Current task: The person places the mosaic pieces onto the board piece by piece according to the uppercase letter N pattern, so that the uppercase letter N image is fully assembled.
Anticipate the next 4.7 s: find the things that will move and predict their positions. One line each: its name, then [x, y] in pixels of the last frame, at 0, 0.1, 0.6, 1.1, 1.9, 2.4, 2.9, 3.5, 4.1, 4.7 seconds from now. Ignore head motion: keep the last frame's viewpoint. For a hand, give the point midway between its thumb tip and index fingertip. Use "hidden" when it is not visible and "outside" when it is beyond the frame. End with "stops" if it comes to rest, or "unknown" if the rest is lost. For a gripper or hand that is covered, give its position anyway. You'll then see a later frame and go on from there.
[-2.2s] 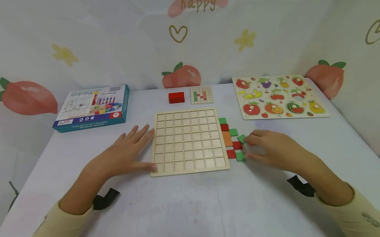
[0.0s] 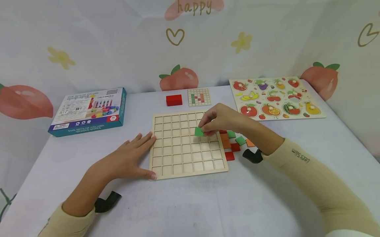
green square tile: [200, 132] [196, 132] [180, 132] [168, 134] stops
right hand: [198, 130] [195, 129] [179, 129] [167, 133] [166, 132] [176, 125] [210, 124] [220, 122] stops

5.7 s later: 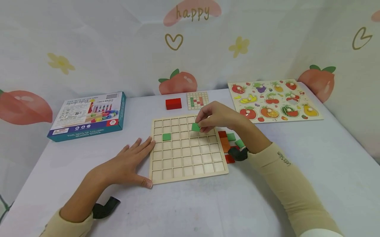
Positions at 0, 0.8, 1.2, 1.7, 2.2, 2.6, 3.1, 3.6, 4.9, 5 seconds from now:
green square tile: [196, 127] [172, 139] [167, 142] [167, 145] stops
green square tile: [240, 144] [240, 144] [240, 144] [240, 144] [240, 144] [240, 144] [240, 143] [240, 141] [209, 142] [205, 142]
right hand: [195, 125] [172, 137] [168, 140] [168, 142] [202, 132] [228, 135] [238, 142] [241, 142] [209, 140] [204, 141]

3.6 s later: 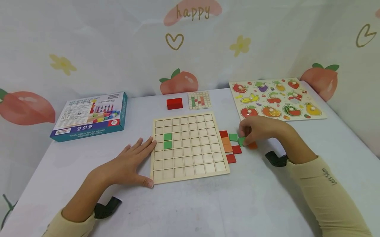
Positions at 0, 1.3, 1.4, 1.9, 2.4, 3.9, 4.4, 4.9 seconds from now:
green square tile: [242, 141] [210, 142] [206, 141] [188, 147] [174, 149] [168, 154] stops
right hand: [242, 142] [210, 140] [205, 140] [188, 145] [174, 148] [205, 140] [232, 138] [232, 139]

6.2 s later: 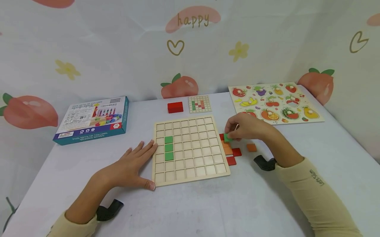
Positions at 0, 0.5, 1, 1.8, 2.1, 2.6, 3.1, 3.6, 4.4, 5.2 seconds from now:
green square tile: [227, 138] [218, 138] [198, 144] [172, 159] [169, 163] stops
right hand: [227, 137] [216, 137] [197, 143] [171, 159] [168, 162] [168, 164] [184, 148] [219, 135] [223, 137] [224, 135]

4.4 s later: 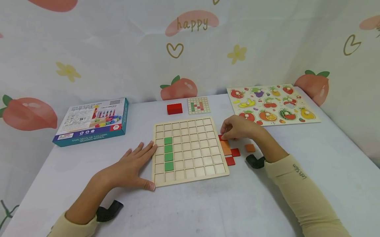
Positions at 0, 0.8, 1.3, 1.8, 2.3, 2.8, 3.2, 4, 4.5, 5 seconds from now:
red square tile: [221, 138] [223, 138] [214, 137] [198, 140] [185, 144] [179, 147] stops
right hand: [222, 137] [223, 136] [214, 135] [197, 138] [184, 141] [179, 145] [178, 144] [176, 140] [207, 141] [232, 151]

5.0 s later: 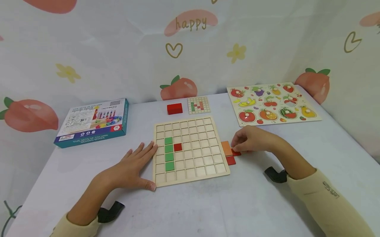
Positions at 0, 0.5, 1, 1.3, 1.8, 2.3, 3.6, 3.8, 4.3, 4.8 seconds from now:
red square tile: [236, 153] [235, 152] [236, 151] [234, 149] [226, 148] [215, 149] [189, 152] stops
right hand: [233, 150] [234, 154] [236, 151] [234, 148] [225, 147] [214, 148] [188, 151] [187, 152] [194, 149] [226, 158]

